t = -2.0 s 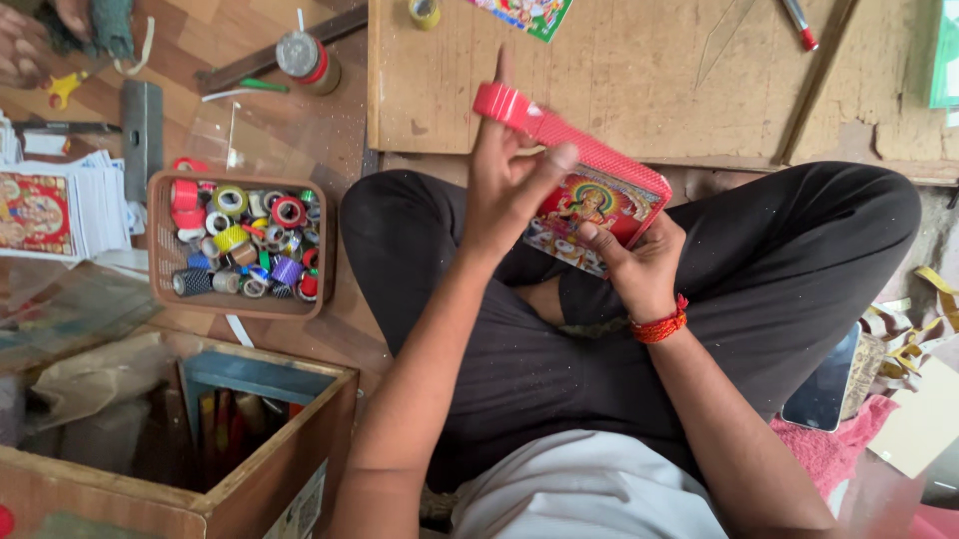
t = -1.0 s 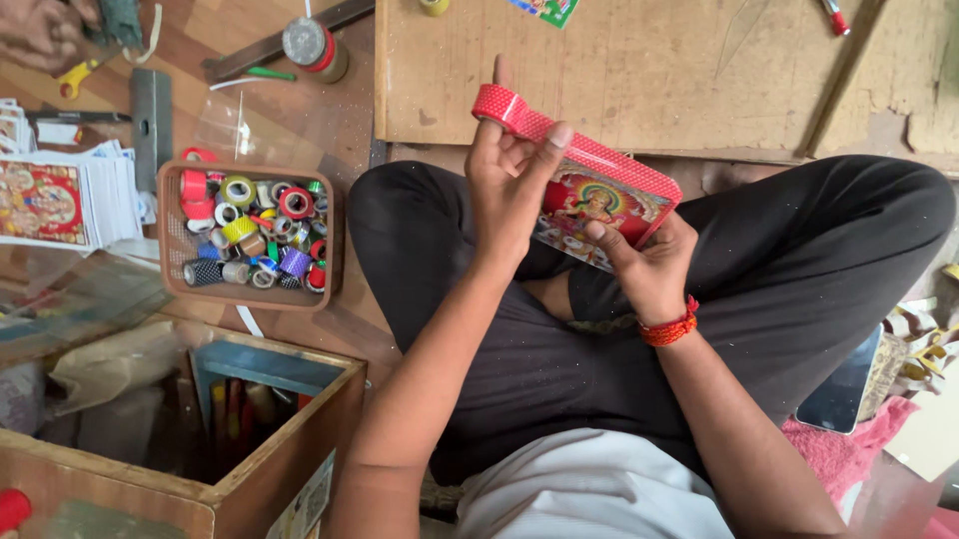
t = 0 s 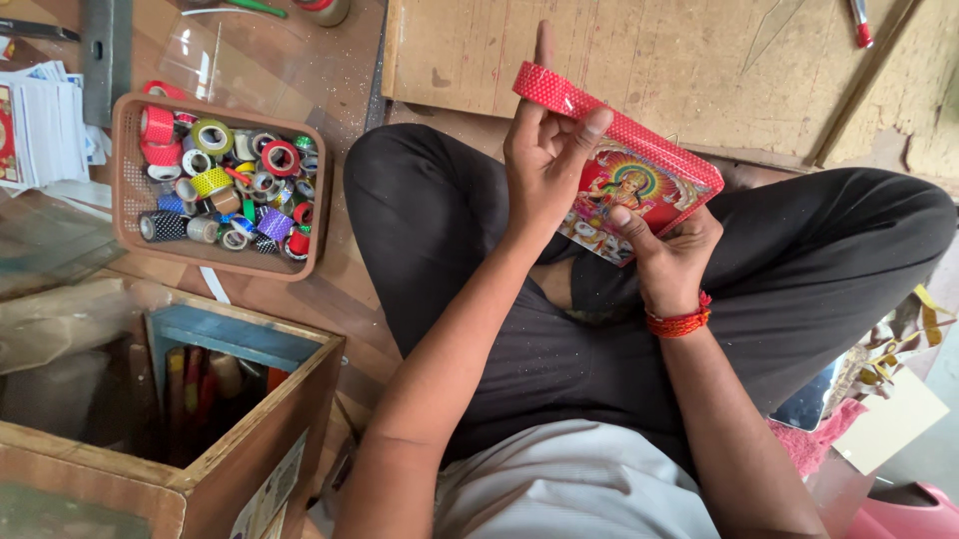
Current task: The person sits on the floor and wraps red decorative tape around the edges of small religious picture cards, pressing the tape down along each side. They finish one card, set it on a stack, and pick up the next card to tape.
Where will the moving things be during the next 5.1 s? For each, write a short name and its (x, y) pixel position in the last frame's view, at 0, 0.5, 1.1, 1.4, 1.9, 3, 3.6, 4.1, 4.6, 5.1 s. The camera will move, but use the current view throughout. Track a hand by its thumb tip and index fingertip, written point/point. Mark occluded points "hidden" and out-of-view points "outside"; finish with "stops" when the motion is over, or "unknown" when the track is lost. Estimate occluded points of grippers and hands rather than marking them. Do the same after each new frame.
red dotted tape roll: (539, 85) (543, 71) (543, 71) (543, 74) (528, 82) (495, 90) (505, 46) outside outside outside
red goddess picture card: (634, 192) (626, 189) (619, 189) (626, 193) (605, 194) (629, 171) (617, 93) (658, 22) (641, 26) (640, 28)
small clear glass piece: (772, 33) (772, 33) (772, 33) (772, 33) (772, 33) (772, 33) (788, 5) outside outside outside
left hand: (605, 116)/(558, 46) (607, 104)/(554, 25) (604, 107)/(555, 26) (579, 89)/(552, 25) (599, 114)/(536, 34) (585, 98)/(487, 33) (584, 42)/outside outside outside outside
right hand: (616, 208)/(633, 184) (711, 177)/(723, 163) (675, 191)/(656, 113) (594, 133)/(594, 67) (615, 172)/(630, 117) (755, 75)/(784, 57) (790, 9)/outside outside outside outside

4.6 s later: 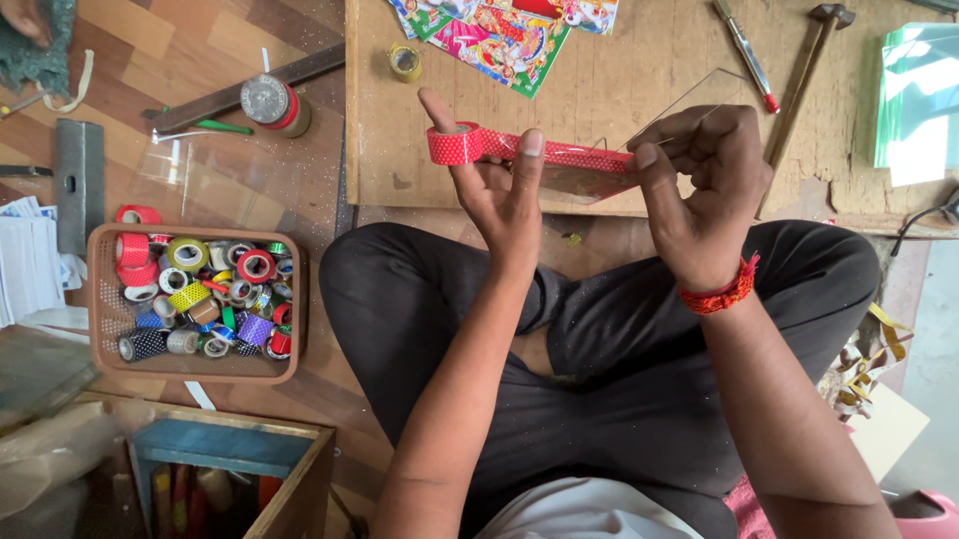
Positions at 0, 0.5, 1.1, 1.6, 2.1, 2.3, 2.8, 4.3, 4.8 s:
red dotted tape roll: (453, 144) (454, 147) (451, 147) (451, 150) (455, 151) (458, 149) (456, 171) (491, 199) (501, 265)
red goddess picture card: (581, 171) (581, 173) (568, 177) (581, 180) (585, 171) (590, 175) (586, 187) (613, 244) (627, 300)
small clear glass piece: (694, 108) (702, 124) (651, 126) hidden hidden hidden hidden hidden hidden
left hand: (534, 139)/(425, 99) (536, 141)/(431, 103) (534, 147)/(428, 101) (533, 151)/(429, 100) (539, 149)/(437, 104) (541, 148)/(436, 102) (533, 161)/(433, 121) (578, 223)/(473, 146) (599, 292)/(480, 208)
right hand: (650, 143)/(688, 144) (651, 143)/(686, 143) (611, 148)/(649, 153) (683, 103)/(708, 64) (603, 189)/(611, 163) (606, 193)/(606, 163) (592, 209)/(607, 171) unknown

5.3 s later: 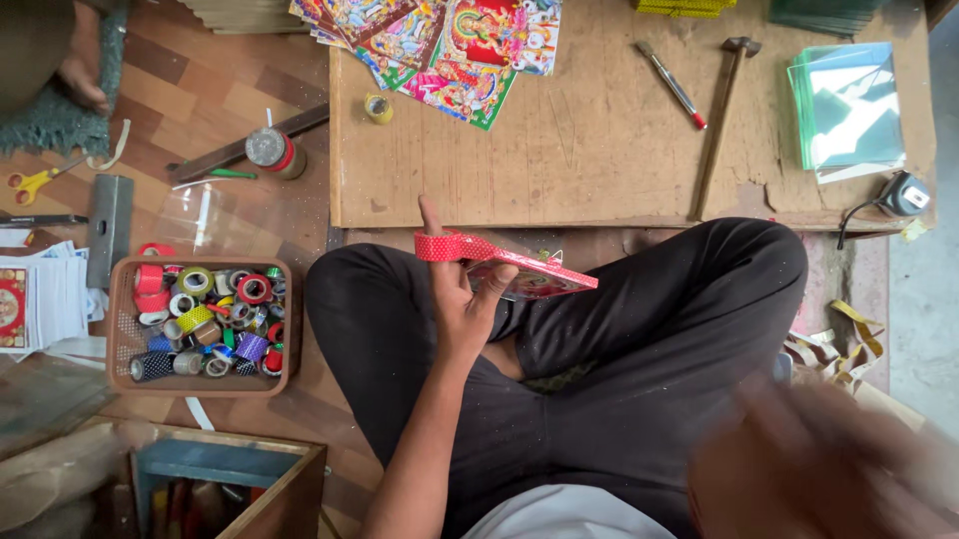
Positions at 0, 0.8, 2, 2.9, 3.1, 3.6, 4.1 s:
red dotted tape roll: (437, 247) (447, 261) (446, 265) (416, 193) (414, 203) stops
left hand: (512, 269)/(423, 203) (516, 285)/(434, 218) (515, 293)/(438, 220) (444, 198)/(415, 163) (459, 210)/(416, 172) stops
right hand: (666, 397)/(733, 362) (558, 294)/(558, 271) (550, 306)/(556, 287) (559, 280)/(561, 253) (559, 278)/(560, 252) (557, 281)/(557, 260) (588, 245)/(586, 245)

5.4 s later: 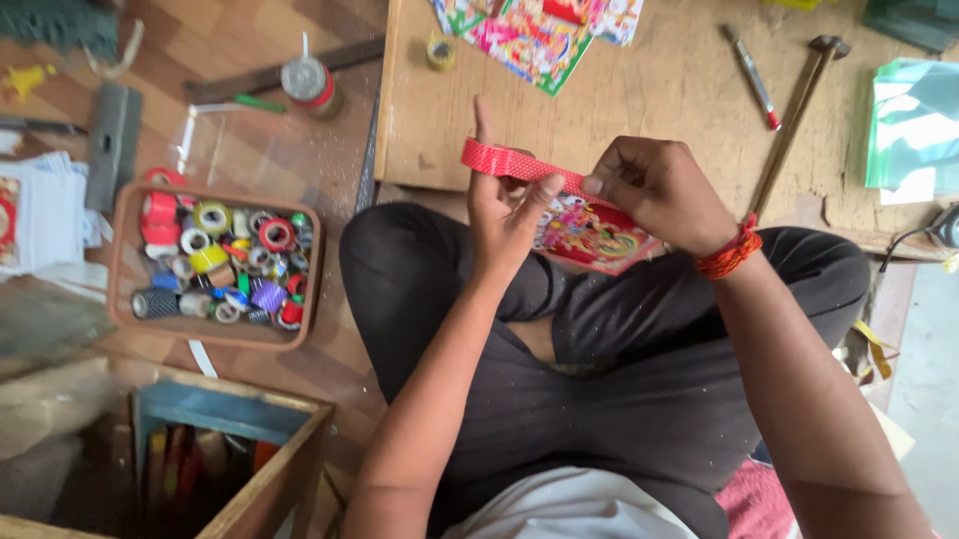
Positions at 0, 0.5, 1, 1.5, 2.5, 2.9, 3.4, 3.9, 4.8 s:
red dotted tape roll: (484, 156) (472, 106) (476, 97) (475, 140) (479, 138) (538, 128) (607, 150) (528, 148) (531, 170)
red goddess picture card: (589, 228) (580, 154) (602, 140) (590, 163) (595, 164) (626, 205) (616, 262) (608, 252) (609, 264)
left hand: (559, 172)/(479, 102) (537, 110)/(471, 68) (542, 100)/(472, 58) (539, 148)/(471, 99) (548, 162)/(476, 100) (602, 188)/(558, 82) (639, 190)/(615, 102) (594, 179)/(535, 107) (598, 191)/(530, 122)
right hand: (588, 183)/(602, 186) (572, 128)/(581, 113) (581, 167)/(583, 99) (615, 192)/(599, 140) (633, 179)/(626, 151) (656, 244)/(674, 235) (620, 266)/(621, 247) (622, 265)/(623, 243) (676, 246)/(667, 235)

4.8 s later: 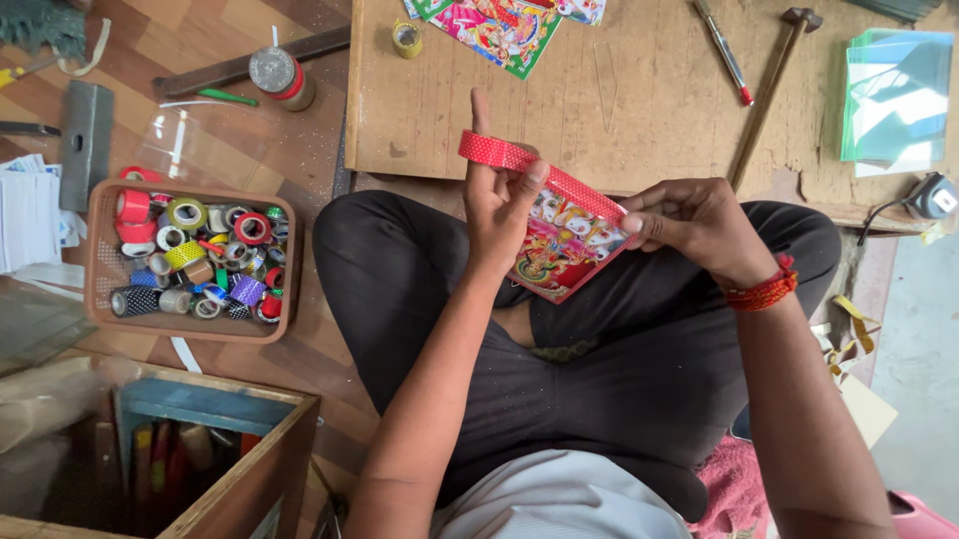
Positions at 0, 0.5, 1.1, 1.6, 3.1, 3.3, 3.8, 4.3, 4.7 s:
red dotted tape roll: (481, 147) (478, 153) (473, 156) (452, 172) (438, 187) (434, 190) (425, 198) (434, 187) (430, 189)
red goddess picture card: (565, 240) (566, 242) (560, 253) (530, 253) (544, 277) (540, 280) (537, 274) stops
small clear glass piece: (605, 93) (605, 93) (605, 93) (605, 93) (545, 131) (544, 165) (559, 173) (566, 202) (577, 200)
left hand: (546, 165)/(478, 98) (546, 168)/(473, 107) (542, 189)/(467, 106) (524, 191)/(447, 123) (532, 244)/(428, 141) (530, 246)/(422, 142) (527, 243)/(410, 149) stops
right hand: (632, 219)/(625, 210) (614, 246)/(594, 184) (557, 208)/(565, 213) (549, 242)/(540, 189) (528, 188)/(538, 163) (514, 203)/(525, 178) (538, 177)/(554, 155) (519, 223)/(531, 206) (520, 216)/(530, 202)

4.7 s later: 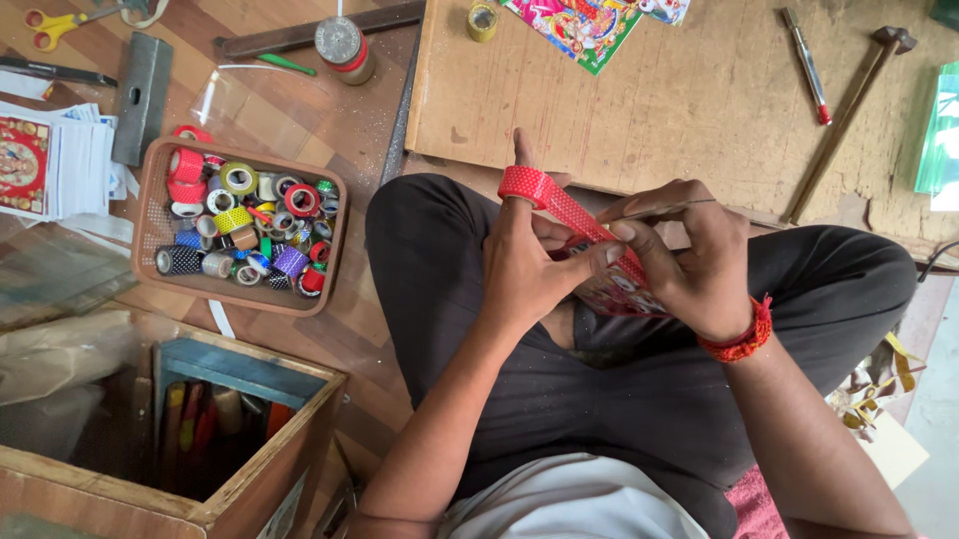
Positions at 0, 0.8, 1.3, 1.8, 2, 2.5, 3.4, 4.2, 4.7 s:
red dotted tape roll: (524, 184) (539, 205) (569, 223) (567, 228) (559, 215) (525, 209) (554, 252) (496, 200) (478, 66)
red goddess picture card: (622, 281) (640, 273) (657, 302) (644, 295) (649, 292) (621, 273) (659, 300) (601, 255) outside
small clear glass piece: (664, 210) (675, 122) (675, 122) (675, 122) (675, 122) (675, 122) (675, 122) (675, 122) hidden
left hand: (623, 252)/(510, 134) (627, 232)/(522, 154) (636, 278)/(572, 166) (619, 266)/(559, 165) (622, 256)/(560, 162) (601, 243)/(518, 155) (623, 285)/(576, 207) (563, 203)/(508, 158) (524, 90)/(486, 95)
right hand: (617, 221)/(631, 208) (684, 247)/(696, 213) (646, 302)/(653, 272) (641, 292)/(639, 253) (637, 294)/(648, 257) (639, 290)/(631, 253) (694, 296)/(730, 259) (625, 310)/(638, 271) outside

